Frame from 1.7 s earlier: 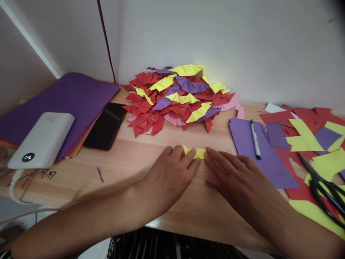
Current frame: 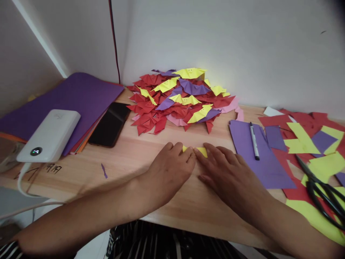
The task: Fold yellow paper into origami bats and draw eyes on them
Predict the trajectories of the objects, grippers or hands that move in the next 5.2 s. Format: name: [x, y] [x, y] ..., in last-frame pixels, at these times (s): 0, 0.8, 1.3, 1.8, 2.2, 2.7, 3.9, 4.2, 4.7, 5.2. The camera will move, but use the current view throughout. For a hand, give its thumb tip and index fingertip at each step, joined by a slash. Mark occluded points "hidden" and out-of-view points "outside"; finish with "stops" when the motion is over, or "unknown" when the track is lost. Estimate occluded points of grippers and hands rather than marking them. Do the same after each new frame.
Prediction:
yellow folded origami paper: [196, 151] [197, 152] [198, 149] [198, 147] [199, 144] [207, 132] [175, 126] [179, 128] [176, 130] [178, 131]
left hand: [187, 166]/[192, 158] [188, 161]/[191, 161] [191, 150]/[196, 149] [189, 150]/[197, 146] [190, 146]/[198, 141] [197, 127]/[188, 96] [175, 129]/[179, 124] [177, 131]/[180, 125] [180, 131]/[183, 125] [183, 131]/[183, 126]
right hand: [202, 171]/[199, 151] [202, 163]/[201, 147] [203, 154]/[199, 148] [201, 152]/[203, 147] [203, 149]/[203, 144] [214, 135]/[212, 131] [188, 138]/[179, 133] [190, 136]/[188, 134] [196, 135]/[183, 136] [192, 136]/[181, 138]

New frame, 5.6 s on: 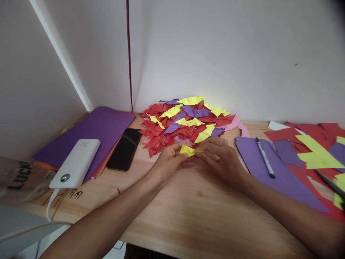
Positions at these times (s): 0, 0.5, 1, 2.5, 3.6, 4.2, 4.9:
yellow folded origami paper: [189, 151] [190, 152] [191, 154] [196, 155] [195, 151] [197, 155] [196, 151]
left hand: [193, 154]/[193, 149] [194, 155]/[192, 150] [192, 157]/[193, 150] [194, 160]/[194, 152] [197, 157]/[194, 154] [202, 163]/[197, 164] [199, 157]/[197, 162]
right hand: [199, 152]/[197, 155] [199, 153]/[197, 153] [198, 154]/[198, 156] [194, 160]/[195, 169] [196, 155]/[197, 161] [195, 157]/[202, 170] [196, 153]/[197, 159]

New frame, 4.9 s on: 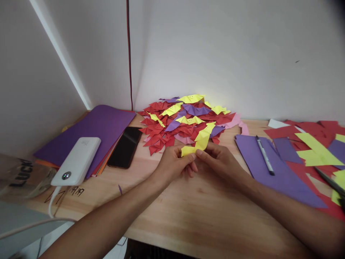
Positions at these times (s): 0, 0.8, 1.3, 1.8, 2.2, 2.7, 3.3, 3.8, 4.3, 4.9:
left hand: [199, 155]/[197, 160] [190, 160]/[195, 158] [198, 155]/[196, 152] [197, 153]/[194, 153] [197, 155]/[194, 153] [196, 151]/[191, 149] [197, 156]/[194, 155] [198, 154]/[193, 152] [198, 154]/[188, 148] [197, 152]/[190, 143]
right hand: [196, 151]/[197, 157] [198, 152]/[203, 160] [198, 152]/[203, 162] [197, 153]/[201, 162] [197, 153]/[200, 162] [195, 154]/[197, 164] [197, 154]/[199, 164] [197, 153]/[199, 162] [196, 156]/[200, 164] [198, 155]/[203, 162]

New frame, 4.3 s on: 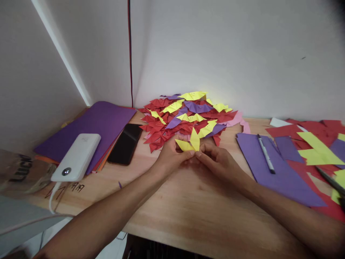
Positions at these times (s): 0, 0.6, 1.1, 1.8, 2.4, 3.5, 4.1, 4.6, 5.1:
yellow folded origami paper: [192, 145] [194, 145] [191, 146] [189, 147] [188, 153] [189, 149] [190, 148] [187, 153] [189, 150]
left hand: [199, 152]/[189, 145] [198, 150]/[191, 141] [198, 148]/[191, 151] [200, 151]/[195, 149] [198, 148]/[194, 149] [199, 153]/[197, 151] [198, 153]/[198, 152] [201, 156]/[194, 153] [200, 157]/[196, 155]
right hand: [197, 153]/[201, 161] [199, 152]/[203, 159] [196, 156]/[198, 166] [195, 157]/[200, 170] [195, 160]/[201, 171] [195, 157]/[199, 168] [195, 156]/[200, 167] [193, 159]/[201, 172] [194, 157]/[198, 170]

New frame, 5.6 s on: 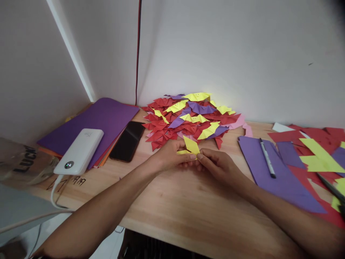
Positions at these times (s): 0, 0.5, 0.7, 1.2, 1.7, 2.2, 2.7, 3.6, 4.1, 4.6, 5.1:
yellow folded origami paper: [191, 149] [192, 149] [192, 149] [192, 149] [192, 148] [189, 153] [188, 156] [194, 149] stops
left hand: [200, 157]/[197, 156] [198, 154]/[196, 160] [198, 157]/[197, 158] [195, 159]/[191, 162] [198, 154]/[196, 155] [200, 156]/[193, 158] [197, 145]/[194, 153] [196, 156]/[196, 158] [195, 154]/[196, 156] [194, 155]/[196, 156] [194, 154]/[191, 159]

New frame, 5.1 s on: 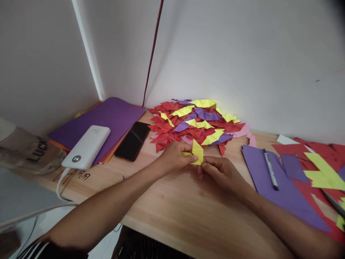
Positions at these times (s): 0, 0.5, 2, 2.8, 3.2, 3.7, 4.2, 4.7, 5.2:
yellow folded origami paper: [197, 153] [194, 157] [200, 149] [203, 148] [202, 148] [201, 147] [206, 156] [202, 147] [199, 152]
left hand: [198, 158]/[194, 163] [203, 162]/[198, 162] [201, 155]/[197, 151] [200, 149]/[192, 154] [201, 151]/[199, 149] [196, 148]/[197, 136] [205, 157]/[206, 150] [199, 153]/[198, 151] [196, 153]/[197, 155]
right hand: [202, 165]/[201, 178] [202, 169]/[203, 180] [201, 159]/[199, 171] [201, 157]/[203, 167] [200, 159]/[200, 165] [209, 154]/[208, 144] [205, 157]/[204, 155] [208, 152]/[209, 142] [206, 160]/[202, 155]

